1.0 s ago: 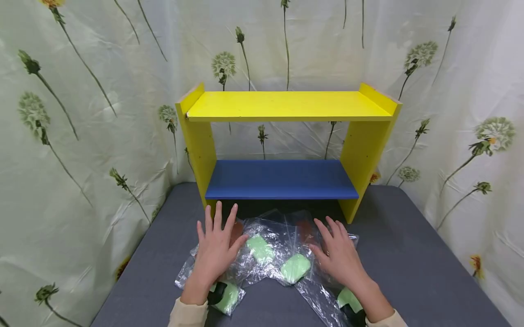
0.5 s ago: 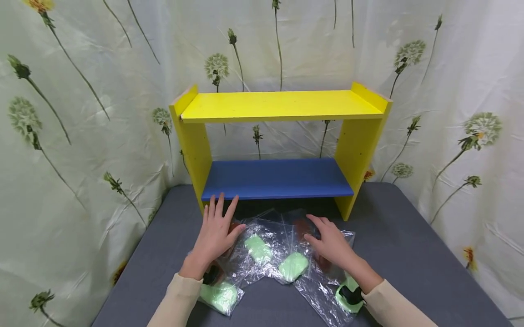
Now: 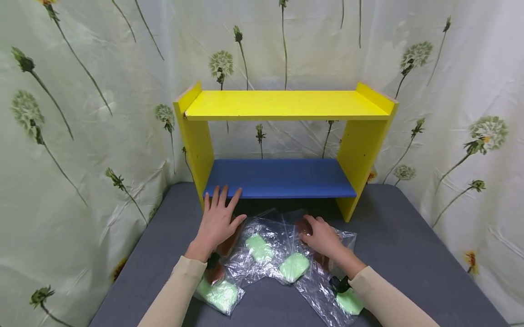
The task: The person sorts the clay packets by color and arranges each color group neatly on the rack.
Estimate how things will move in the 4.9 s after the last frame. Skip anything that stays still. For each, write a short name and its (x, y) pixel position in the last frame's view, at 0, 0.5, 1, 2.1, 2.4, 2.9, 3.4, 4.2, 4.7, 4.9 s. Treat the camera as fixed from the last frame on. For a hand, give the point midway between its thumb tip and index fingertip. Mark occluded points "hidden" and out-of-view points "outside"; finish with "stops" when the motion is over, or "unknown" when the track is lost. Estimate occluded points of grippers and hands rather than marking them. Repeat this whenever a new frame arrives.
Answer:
brown clay packet: (302, 227) (301, 227) (305, 230) (325, 192) (329, 176) (336, 120) (344, 89) (345, 100) (353, 101) (353, 101)
right hand: (300, 227) (296, 229) (300, 235) (319, 202) (326, 180) (331, 124) (339, 89) (348, 92) (350, 88) (354, 95)

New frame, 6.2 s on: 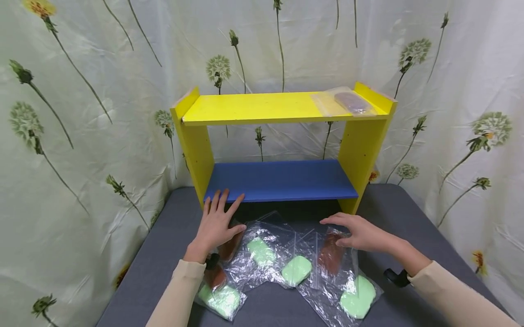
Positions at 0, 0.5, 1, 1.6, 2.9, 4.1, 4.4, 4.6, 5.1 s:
brown clay packet: (332, 254) (332, 254) (330, 251) (334, 250) (317, 196) (312, 96) (310, 100) (306, 105) (304, 105)
right hand: (327, 235) (329, 252) (329, 250) (332, 242) (324, 183) (328, 80) (325, 78) (330, 72) (321, 113)

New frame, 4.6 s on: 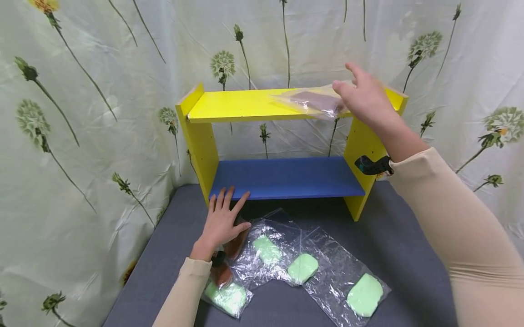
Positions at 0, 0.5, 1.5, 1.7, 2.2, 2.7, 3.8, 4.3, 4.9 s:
brown clay packet: (236, 243) (236, 243) (236, 243) (236, 243) (236, 243) (236, 243) (239, 237) (245, 238) (252, 225)
right hand: (338, 67) (329, 109) (300, 107) (301, 109) (313, 131) (320, 172) (331, 195) stops

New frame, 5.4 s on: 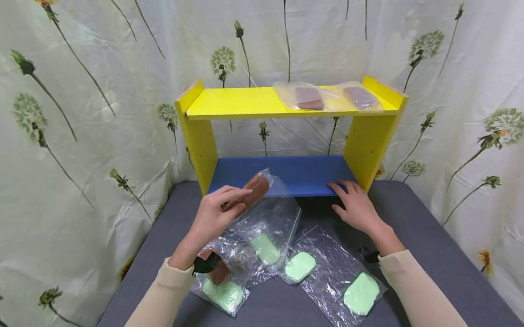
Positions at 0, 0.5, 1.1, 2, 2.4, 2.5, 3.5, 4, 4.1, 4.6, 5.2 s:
brown clay packet: (254, 194) (244, 148) (219, 92) (218, 100) (213, 97) (213, 98) (206, 98) stops
left hand: (244, 200) (230, 155) (211, 97) (217, 109) (220, 109) (219, 109) (214, 124) (228, 176) (229, 189) (226, 240) (210, 266)

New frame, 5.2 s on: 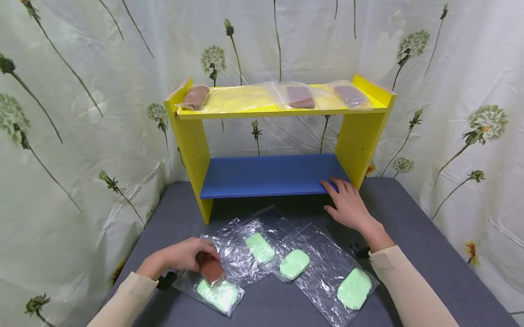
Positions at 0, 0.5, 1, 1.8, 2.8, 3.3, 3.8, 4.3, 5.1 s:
brown clay packet: (210, 267) (219, 258) (224, 251) (231, 212) (243, 130) (239, 79) (231, 70) (237, 94) (239, 97)
left hand: (204, 267) (217, 262) (215, 255) (225, 215) (234, 133) (230, 78) (232, 64) (235, 84) (238, 95)

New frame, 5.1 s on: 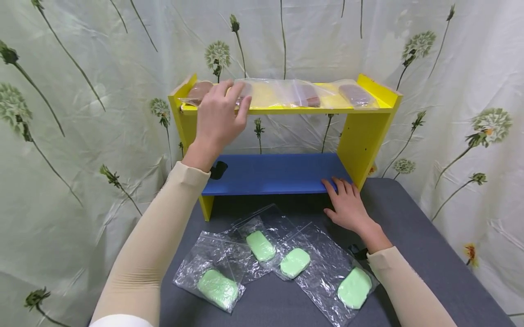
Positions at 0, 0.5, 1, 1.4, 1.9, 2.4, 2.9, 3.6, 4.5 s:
green clay packet: (218, 289) (218, 289) (218, 289) (218, 289) (218, 289) (218, 289) (218, 289) (222, 288) (239, 269)
left hand: (244, 92) (251, 107) (255, 109) (255, 110) (250, 135) (238, 206) (233, 250) (220, 294) (239, 271)

